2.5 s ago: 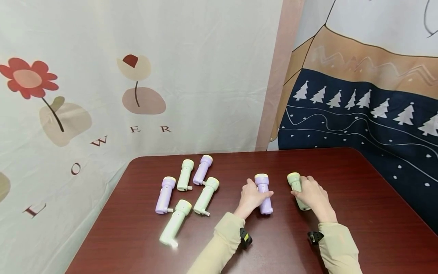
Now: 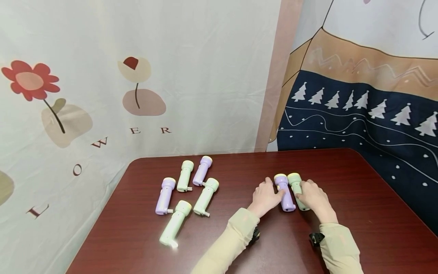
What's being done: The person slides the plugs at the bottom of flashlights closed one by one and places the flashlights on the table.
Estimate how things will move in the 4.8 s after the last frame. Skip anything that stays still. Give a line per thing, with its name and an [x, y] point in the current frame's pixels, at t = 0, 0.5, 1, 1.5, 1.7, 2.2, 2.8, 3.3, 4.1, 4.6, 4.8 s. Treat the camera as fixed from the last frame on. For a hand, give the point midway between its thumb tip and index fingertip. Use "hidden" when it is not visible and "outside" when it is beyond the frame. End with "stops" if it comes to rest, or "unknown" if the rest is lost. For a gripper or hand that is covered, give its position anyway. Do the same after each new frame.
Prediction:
green flashlight: [206, 196] [206, 196] [206, 196] [206, 196] [206, 196] [208, 196] [207, 197] [208, 197] [211, 196] [214, 193] [215, 191]
left hand: [272, 188] [248, 187] [219, 184] [200, 185] [200, 189] [202, 195] [202, 195] [203, 196] [207, 195] [209, 192] [210, 190]
right hand: [294, 192] [294, 192] [294, 191] [294, 191] [294, 191] [295, 191] [294, 190] [293, 187] [286, 186] [281, 185] [279, 185]

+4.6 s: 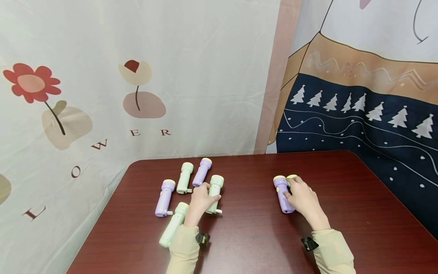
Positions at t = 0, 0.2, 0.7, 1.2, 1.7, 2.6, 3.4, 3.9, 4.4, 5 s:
green flashlight: [214, 194] [215, 192] [218, 189] [225, 187] [229, 187] [235, 187] [236, 187] stops
left hand: [209, 194] [210, 192] [213, 188] [219, 187] [223, 186] [229, 186] [231, 187] [232, 187] stops
right hand: [280, 187] [278, 186] [271, 187] [257, 192] [246, 199] [238, 202] [238, 203] [239, 203] stops

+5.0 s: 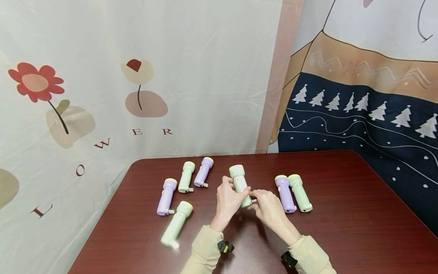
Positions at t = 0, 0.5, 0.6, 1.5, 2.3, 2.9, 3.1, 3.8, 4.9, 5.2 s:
green flashlight: [241, 186] [241, 186] [241, 186] [241, 185] [241, 186] [241, 186] [241, 186] [242, 187] [248, 193] [255, 196]
left hand: [236, 186] [236, 186] [236, 186] [237, 185] [237, 186] [237, 186] [237, 187] [237, 188] [243, 193] [250, 195]
right hand: [244, 203] [244, 202] [244, 202] [245, 202] [245, 202] [244, 203] [244, 204] [243, 205] [257, 201] [267, 199]

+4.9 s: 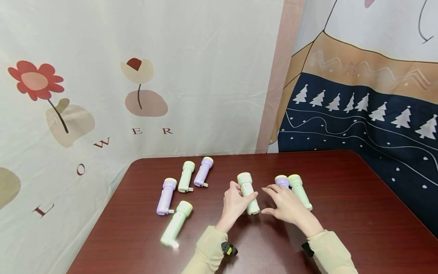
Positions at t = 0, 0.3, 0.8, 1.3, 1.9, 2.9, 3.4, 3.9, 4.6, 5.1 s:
green flashlight: [248, 193] [255, 196] [268, 195] stops
left hand: [243, 193] [250, 195] [262, 192] [265, 190] [265, 190] [263, 193] [262, 194] [256, 197] [223, 199] [192, 203]
right hand: [257, 201] [267, 199] [274, 203] stops

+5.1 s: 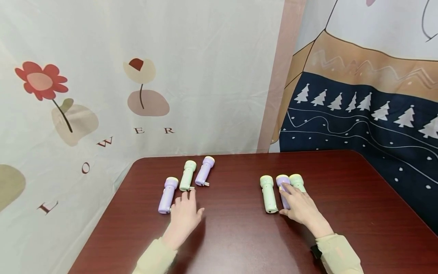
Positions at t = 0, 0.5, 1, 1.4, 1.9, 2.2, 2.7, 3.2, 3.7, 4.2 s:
green flashlight: [178, 221] [178, 221] [180, 220] [180, 221] [182, 220] [184, 219] [189, 216] [195, 211] [201, 206] [205, 205]
left hand: [193, 202] [178, 214] [175, 217] [175, 216] [177, 215] [179, 213] [184, 211] [191, 205] [196, 201] [201, 199]

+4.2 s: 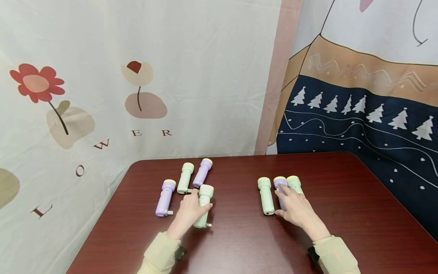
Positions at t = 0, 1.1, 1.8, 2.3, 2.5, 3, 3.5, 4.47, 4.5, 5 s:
green flashlight: [203, 206] [215, 204] [222, 202] [226, 201] [228, 201] [231, 200] [233, 200] stops
left hand: [199, 201] [210, 199] [217, 196] [220, 196] [222, 196] [224, 194] [227, 194] stops
right hand: [271, 203] [257, 204] [247, 206] [242, 208] [241, 209] [237, 211] stops

